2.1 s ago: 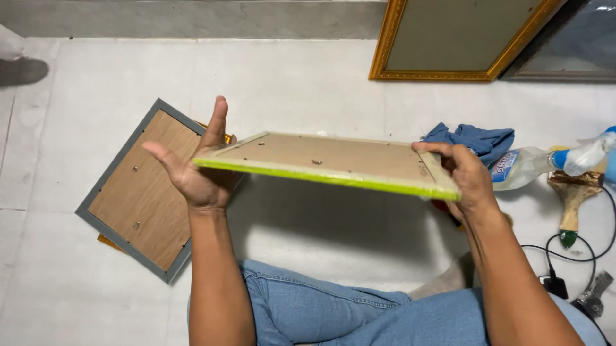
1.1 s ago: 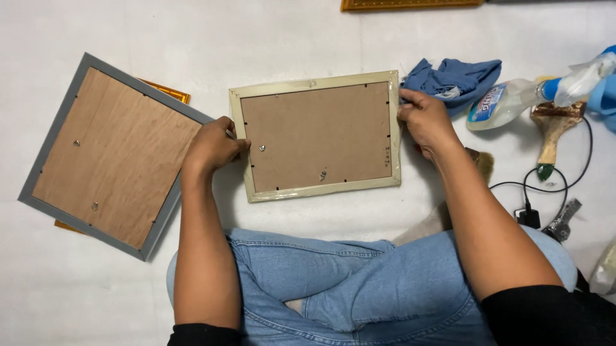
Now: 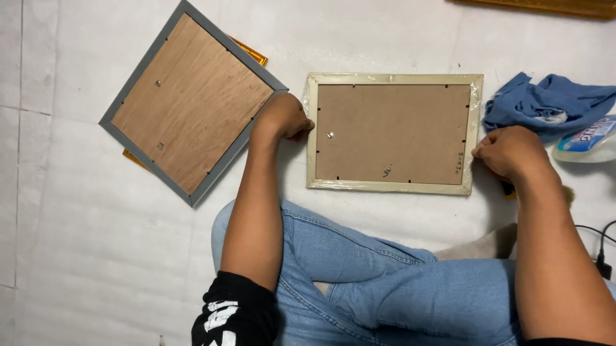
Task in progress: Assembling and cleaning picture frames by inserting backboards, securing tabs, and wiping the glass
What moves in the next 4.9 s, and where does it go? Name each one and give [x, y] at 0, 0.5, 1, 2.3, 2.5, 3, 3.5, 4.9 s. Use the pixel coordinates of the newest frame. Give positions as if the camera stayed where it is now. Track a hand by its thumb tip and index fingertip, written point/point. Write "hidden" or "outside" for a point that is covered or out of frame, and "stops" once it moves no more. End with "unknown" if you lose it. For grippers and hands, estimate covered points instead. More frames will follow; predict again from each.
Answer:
cream picture frame with lime-green edge: [393, 134] [390, 133] [388, 131] [401, 126] [407, 122] [410, 130] [413, 132] [426, 83]
left hand: [309, 128]/[299, 133] [310, 127]/[303, 132] [318, 126]/[305, 132] [339, 102]/[310, 101] [372, 86]/[360, 45] [347, 76]/[346, 77] [294, 101]/[298, 95] [317, 41]/[321, 66]
right hand: [481, 155]/[483, 160] [486, 150]/[485, 156] [522, 133]/[515, 126] [511, 92]/[503, 106] [524, 84]/[515, 99] [533, 89]/[527, 108] [553, 79]/[536, 110] [615, 47]/[569, 60]

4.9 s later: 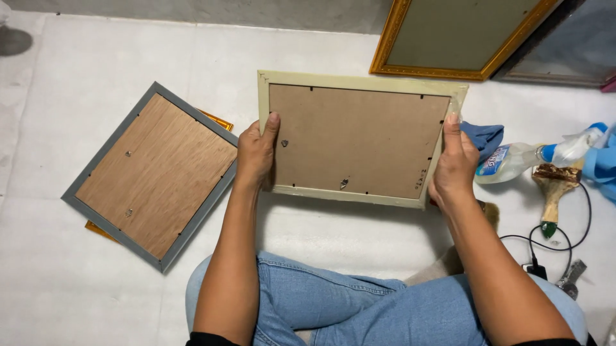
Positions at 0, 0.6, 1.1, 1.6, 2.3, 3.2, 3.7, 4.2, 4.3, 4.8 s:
cream picture frame with lime-green edge: [356, 140] [379, 92] [395, 91] [380, 93] [346, 89] [342, 97] [339, 97] [344, 97] [335, 95] [320, 110]
clear plastic wrap: hidden hidden hidden hidden hidden [419, 129] [399, 139] [390, 152] [404, 141] [457, 103]
left hand: [274, 117]/[278, 135] [279, 132]/[295, 140] [284, 137]/[306, 146] [276, 136]/[303, 141] [273, 143]/[299, 150] [257, 127]/[281, 141] [262, 122]/[285, 144] [262, 120]/[283, 142] [254, 117]/[275, 138] [243, 108]/[249, 137]
right hand: [457, 110]/[440, 120] [357, 174]/[337, 173] [341, 193]/[333, 191] [337, 193]/[330, 195] [335, 208]/[336, 214] [468, 120]/[463, 121] [366, 154]/[377, 161] [376, 153]/[373, 162] [413, 138]/[412, 147] [527, 114]/[517, 121]

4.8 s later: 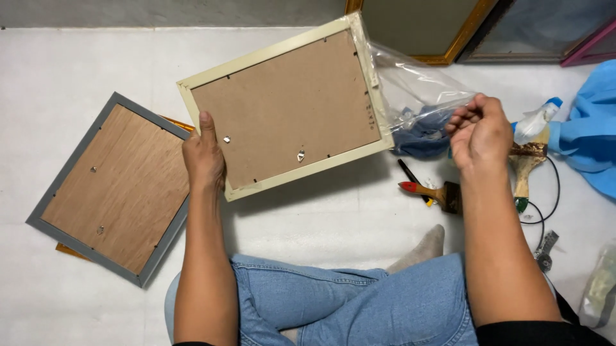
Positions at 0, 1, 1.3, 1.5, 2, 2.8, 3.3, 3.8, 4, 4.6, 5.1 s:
cream picture frame with lime-green edge: [287, 109] [295, 163] [299, 164] [301, 166] [310, 173] stops
clear plastic wrap: [419, 91] [432, 96] [403, 116] [396, 118] [369, 137] [329, 174] [322, 165] [338, 172] [336, 165] [330, 162] [328, 165]
left hand: [204, 112]/[215, 141] [235, 134]/[234, 166] [245, 141]/[237, 161] [248, 151]/[239, 171] [320, 155]/[283, 125] [310, 169]/[312, 152] [311, 163]/[311, 150] [328, 167]/[326, 146] [322, 159]/[325, 150] [324, 158]/[322, 154] [326, 164]/[316, 153]
right hand: [484, 97]/[475, 105] [524, 101]/[515, 104] [484, 107]/[477, 111] [477, 106]/[471, 110] [411, 120]/[409, 128] [355, 143]/[364, 133] [317, 199]/[315, 159] [348, 172]/[343, 151] [342, 159]/[357, 147] [336, 162]/[333, 159] [332, 167]/[335, 158]

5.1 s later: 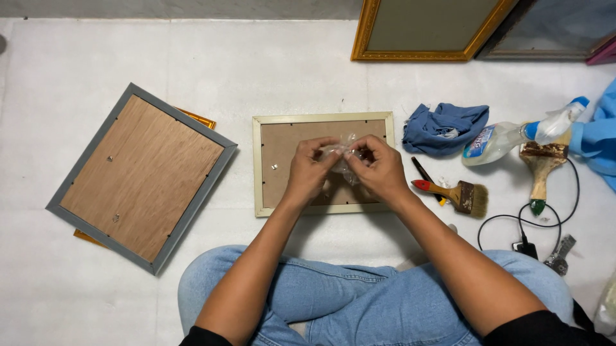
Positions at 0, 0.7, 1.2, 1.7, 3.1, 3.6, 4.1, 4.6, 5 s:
clear plastic wrap: [345, 157] [347, 167] [345, 142] [342, 157] [316, 153] [376, 125] [556, 222] [547, 216] [610, 197]
left hand: [343, 155]/[333, 144] [343, 164]/[342, 158] [344, 155]/[340, 131] [351, 166]/[347, 148] [334, 152]/[337, 148] [344, 151]/[348, 128] [348, 149]/[335, 129] [344, 145]/[329, 130] [336, 147]/[325, 131]
right hand: [349, 159]/[352, 149] [348, 162]/[351, 153] [354, 153]/[351, 142] [351, 158]/[353, 142] [340, 161]/[337, 140] [411, 132]/[405, 123] [569, 227]/[577, 224] [564, 222]/[566, 218] outside

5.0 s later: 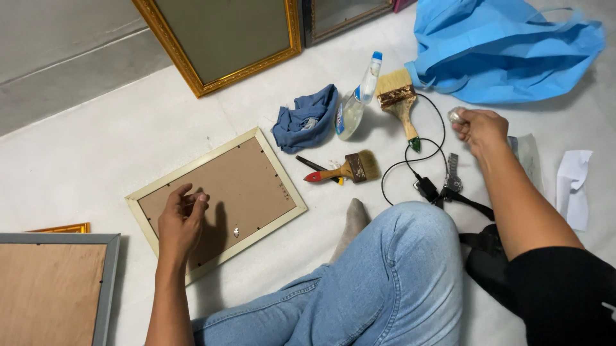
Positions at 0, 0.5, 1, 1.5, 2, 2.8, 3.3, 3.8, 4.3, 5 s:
clear plastic wrap: [455, 116] [445, 91] [423, 114] [405, 132] stops
dark blue cleaning cloth: [305, 119] [305, 119] [305, 119] [305, 119] [293, 124] [219, 207] [212, 198] [224, 199] [215, 200] [177, 203]
left hand: [203, 198]/[190, 187] [192, 198]/[180, 188] [118, 225]/[128, 231] [133, 238]/[104, 226] [143, 224]/[127, 234] [195, 208]/[194, 199] [173, 203]/[171, 200] [182, 218]/[176, 212] [166, 223]/[151, 219] [165, 226]/[152, 222]
right hand: [462, 112]/[460, 111] [439, 87]/[463, 88] [425, 105]/[442, 84] [253, 160]/[258, 152] [279, 159]/[287, 127] [213, 189]/[218, 182] [235, 191]/[229, 180] [227, 200]/[220, 175] [230, 229]/[215, 221] [195, 218]/[180, 209]

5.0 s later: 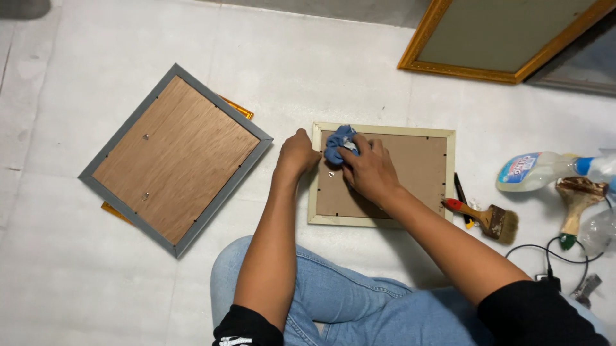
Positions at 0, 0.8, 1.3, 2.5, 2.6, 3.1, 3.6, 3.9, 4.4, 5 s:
dark blue cleaning cloth: [341, 145] [398, 164] [376, 175] [374, 183] [378, 181] [401, 199] [414, 162] [404, 164] [311, 127] [320, 140]
left hand: [316, 157]/[304, 145] [315, 158]/[303, 149] [375, 193]/[363, 160] [383, 189]/[370, 172] [387, 195]/[377, 172] [380, 179]/[388, 170] [316, 142]/[301, 133] [403, 179]/[387, 139] [322, 155]/[303, 124] [329, 139]/[311, 135]
right hand: [347, 168]/[341, 152] [395, 191]/[391, 169] [405, 194]/[405, 170] [423, 175]/[425, 156] [424, 180]/[422, 163] [384, 189]/[392, 154] [404, 176]/[422, 146] [409, 167]/[405, 152] [411, 183]/[432, 161] [422, 183]/[438, 171]

